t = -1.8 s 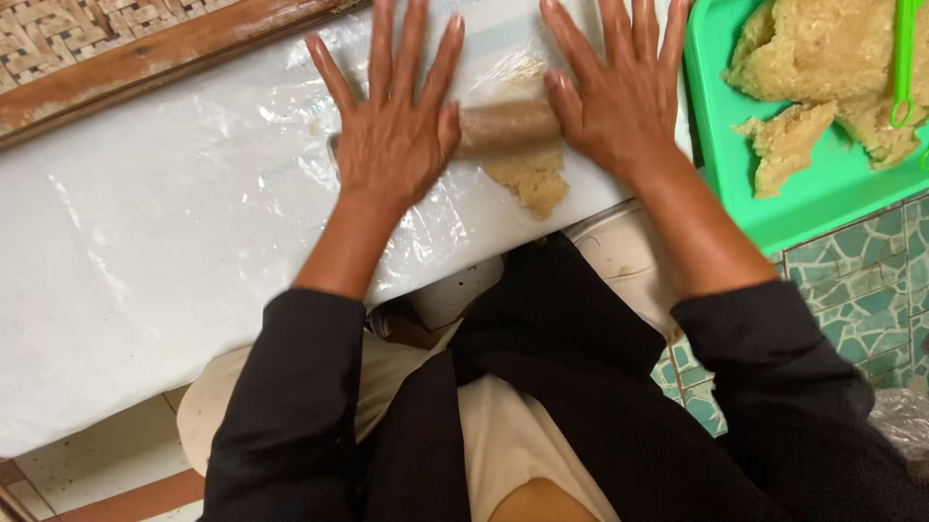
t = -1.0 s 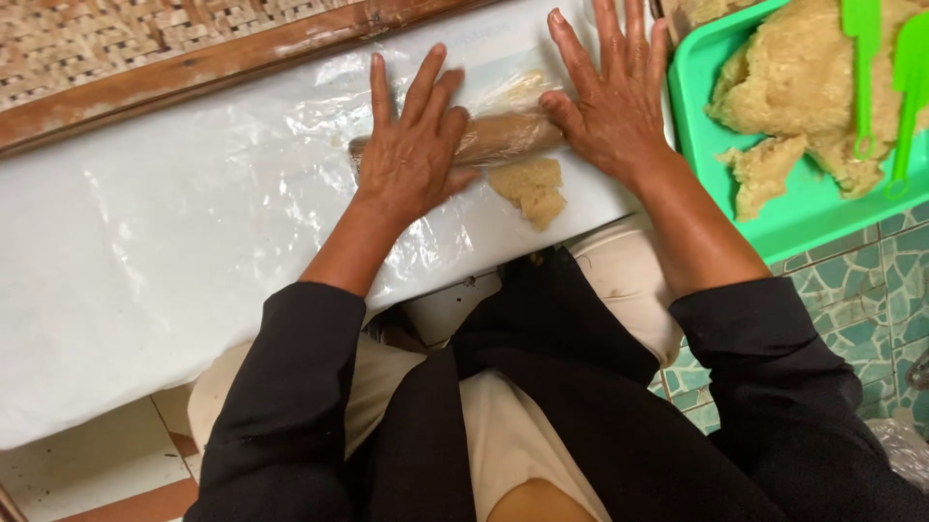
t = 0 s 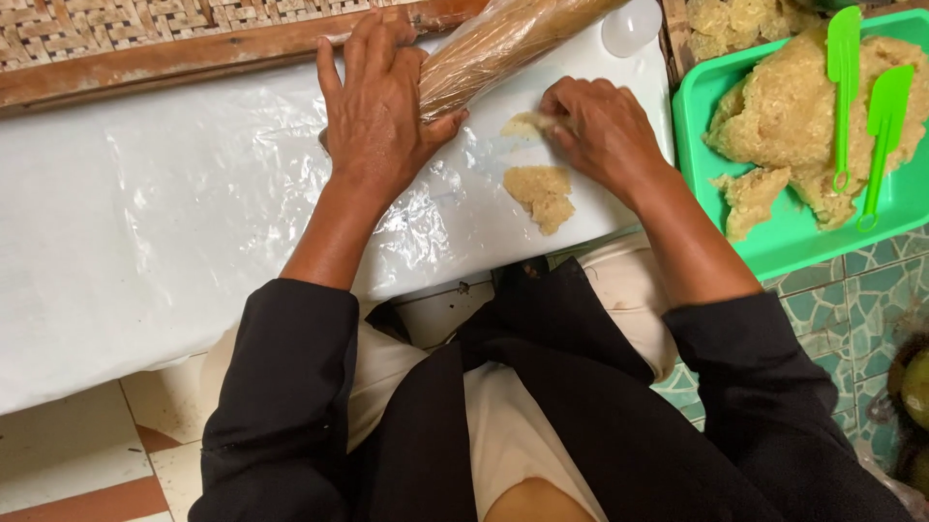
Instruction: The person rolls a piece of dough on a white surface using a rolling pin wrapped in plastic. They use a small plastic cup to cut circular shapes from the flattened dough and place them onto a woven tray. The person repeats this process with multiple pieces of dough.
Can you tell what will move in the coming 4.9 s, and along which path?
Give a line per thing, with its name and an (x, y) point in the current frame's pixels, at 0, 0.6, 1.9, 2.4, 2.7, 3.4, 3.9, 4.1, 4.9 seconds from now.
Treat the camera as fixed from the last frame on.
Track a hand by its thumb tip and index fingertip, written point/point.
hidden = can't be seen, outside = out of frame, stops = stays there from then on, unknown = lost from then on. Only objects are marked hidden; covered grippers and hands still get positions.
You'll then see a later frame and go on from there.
wooden rolling pin wrapped in plastic: (472, 61) (500, 100) (527, 158) (527, 121) (527, 101) (540, 175) (528, 158) (527, 148) (532, 124)
left hand: (464, 117)/(423, 72) (468, 157)/(441, 106) (503, 157)/(489, 97) (485, 86)/(502, 15) (450, 46)/outside (487, 197)/(510, 142) (512, 180)/(495, 119) (504, 148)/(495, 106) (490, 102)/(508, 35)
right hand: (555, 135)/(551, 117) (586, 154)/(583, 124) (573, 130)/(567, 80) (568, 70)/(567, 19) (581, 22)/(594, 12) (584, 197)/(571, 144) (561, 162)/(557, 105) (566, 130)/(554, 85) (569, 82)/(560, 33)

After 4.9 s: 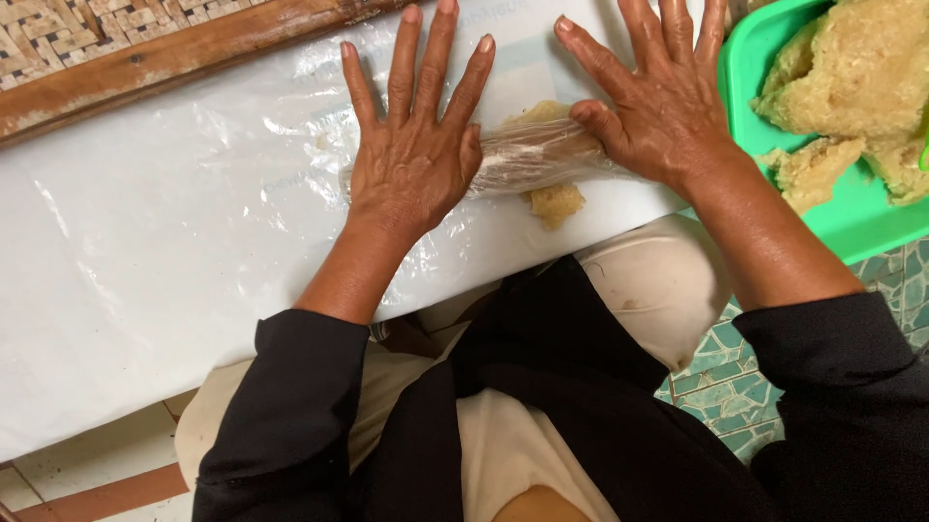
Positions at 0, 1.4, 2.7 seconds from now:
wooden rolling pin wrapped in plastic: (523, 157) (532, 154) (528, 182)
left hand: (470, 125)/(485, 37) (499, 127)/(482, 43) (526, 245)/(502, 118)
right hand: (568, 109)/(559, 25) (585, 130)/(586, 21) (564, 185)/(565, 86)

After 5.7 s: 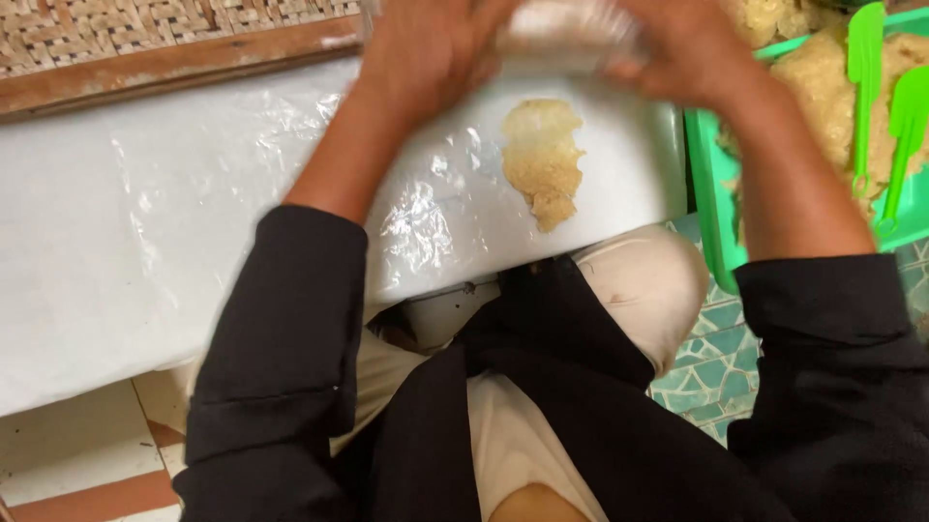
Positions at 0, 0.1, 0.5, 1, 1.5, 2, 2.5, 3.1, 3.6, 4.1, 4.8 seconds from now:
wooden rolling pin wrapped in plastic: (540, 26) outside (531, 65) (524, 66) (535, 25) (520, 82) (527, 62) (521, 145) (522, 122) (531, 79) (516, 99)
left hand: (484, 49)/outside (503, 17)/outside (488, 97)/(510, 21) (515, 87)/(498, 6) (443, 53)/outside (445, 107)/(493, 37) (436, 77)/(505, 3) (498, 171)/(492, 107) (501, 129)/(508, 84) (455, 94)/(521, 46) (490, 86)/(493, 26)
right hand: (618, 73)/outside (623, 28)/outside (582, 98)/(562, 27) (554, 79)/(565, 9) (611, 63)/outside (585, 100)/(552, 34) (608, 90)/(577, 16) (559, 169)/(561, 91) (562, 123)/(553, 53) (637, 90)/(609, 23) (558, 68)/(551, 20)

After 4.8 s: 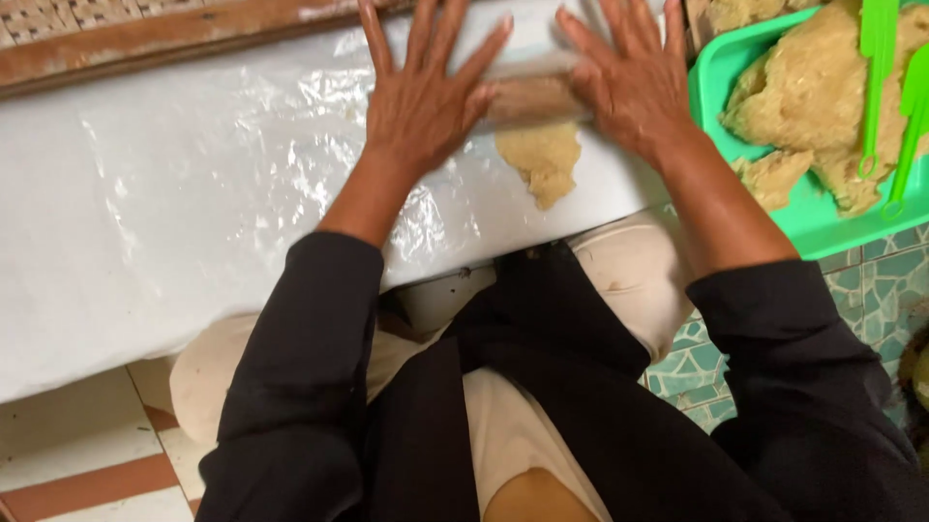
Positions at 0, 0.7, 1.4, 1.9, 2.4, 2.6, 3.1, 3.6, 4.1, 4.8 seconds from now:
wooden rolling pin wrapped in plastic: (525, 100) (531, 93) (534, 99) (529, 97) (527, 121) (523, 124) (518, 113) (532, 116) (537, 75) (522, 85)
left hand: (499, 86)/(503, 22) (483, 48)/outside (493, 51)/outside (492, 50)/outside (497, 148)/(469, 86) (487, 155)/(469, 95) (510, 113)/(483, 30) (516, 92)/(496, 6) (485, 92)/(529, 33) (490, 126)/(504, 45)
right hand: (570, 70)/(564, 17) (568, 40)/outside (572, 45)/outside (571, 46)/outside (567, 143)/(573, 62) (583, 161)/(578, 91) (561, 105)/(559, 26) (568, 81)/outside (612, 53)/(619, 18) (582, 72)/(570, 8)

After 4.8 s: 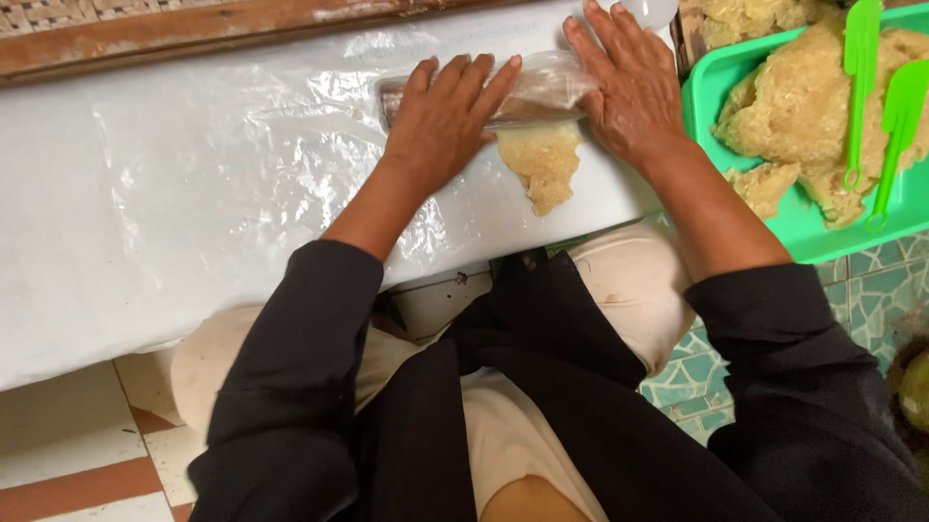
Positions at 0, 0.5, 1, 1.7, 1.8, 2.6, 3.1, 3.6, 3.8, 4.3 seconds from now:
wooden rolling pin wrapped in plastic: (525, 94) (546, 86) (471, 67) (386, 104) (380, 103) (376, 99) stops
small translucent plastic cup: (653, 12) hidden hidden (618, 76) (606, 74) (544, 100) (545, 99) (544, 98) (548, 96) (552, 103)
left hand: (494, 133)/(511, 55) (532, 102)/(520, 23) (441, 115)/(424, 66) (388, 136)/(381, 57) (386, 133)/(382, 58) (387, 126)/(374, 54) (391, 124)/(375, 50) (388, 122)/(373, 50) stops
right hand: (583, 84)/(573, 24) (573, 54)/outside unknown

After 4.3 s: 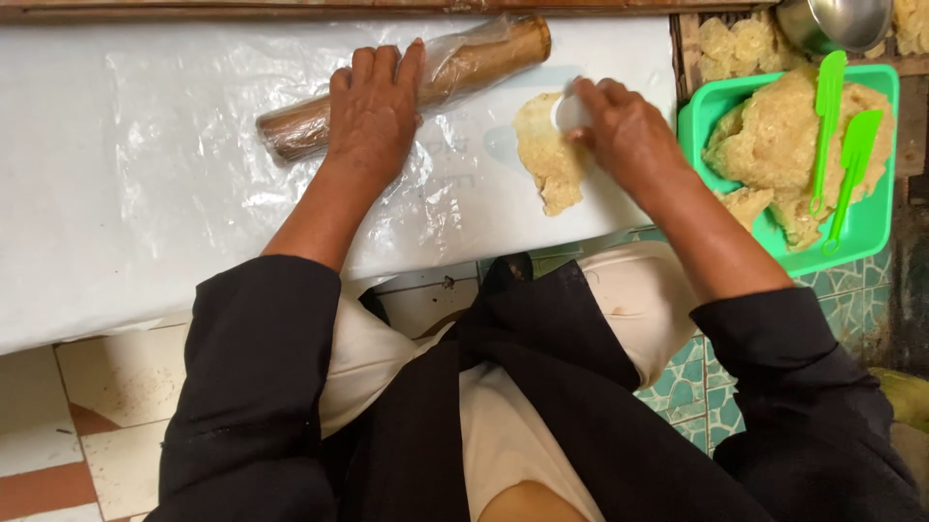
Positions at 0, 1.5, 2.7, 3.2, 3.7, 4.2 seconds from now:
small translucent plastic cup: (573, 115) (586, 106) (589, 103) (594, 104) (622, 104) (604, 97)
right hand: (581, 123)/(586, 74) (607, 84)/(592, 76) (581, 101)/(594, 93) (607, 98)/(586, 94) (628, 98)/(614, 96) (595, 108)/(595, 96)

